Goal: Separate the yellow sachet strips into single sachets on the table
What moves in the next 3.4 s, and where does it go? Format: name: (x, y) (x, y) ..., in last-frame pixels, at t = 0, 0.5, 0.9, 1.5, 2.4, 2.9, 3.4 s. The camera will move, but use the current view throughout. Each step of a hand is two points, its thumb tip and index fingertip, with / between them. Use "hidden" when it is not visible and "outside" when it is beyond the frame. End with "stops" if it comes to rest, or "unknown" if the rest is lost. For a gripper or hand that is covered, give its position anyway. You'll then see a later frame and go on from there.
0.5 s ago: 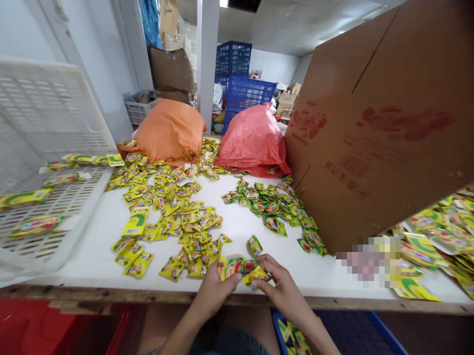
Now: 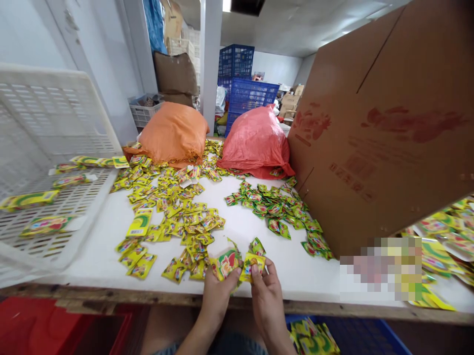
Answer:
yellow-green printed pouch: (227, 262) (228, 276) (233, 281) (229, 273) (221, 276) (219, 273) (219, 278)
small yellow sachet: (253, 265) (238, 256) (241, 260) hidden hidden hidden hidden
left hand: (241, 267)/(236, 258) (240, 288)/(238, 274) (243, 296)/(243, 280) (241, 277)/(238, 267) (222, 269)/(219, 254) (217, 268)/(218, 254) (218, 266)/(222, 263)
right hand: (257, 265)/(259, 255) (243, 260)/(236, 245) (240, 262)/(240, 267) (241, 261)/(240, 262) (234, 265)/(230, 261) (231, 262)/(231, 247) (228, 267)/(223, 264)

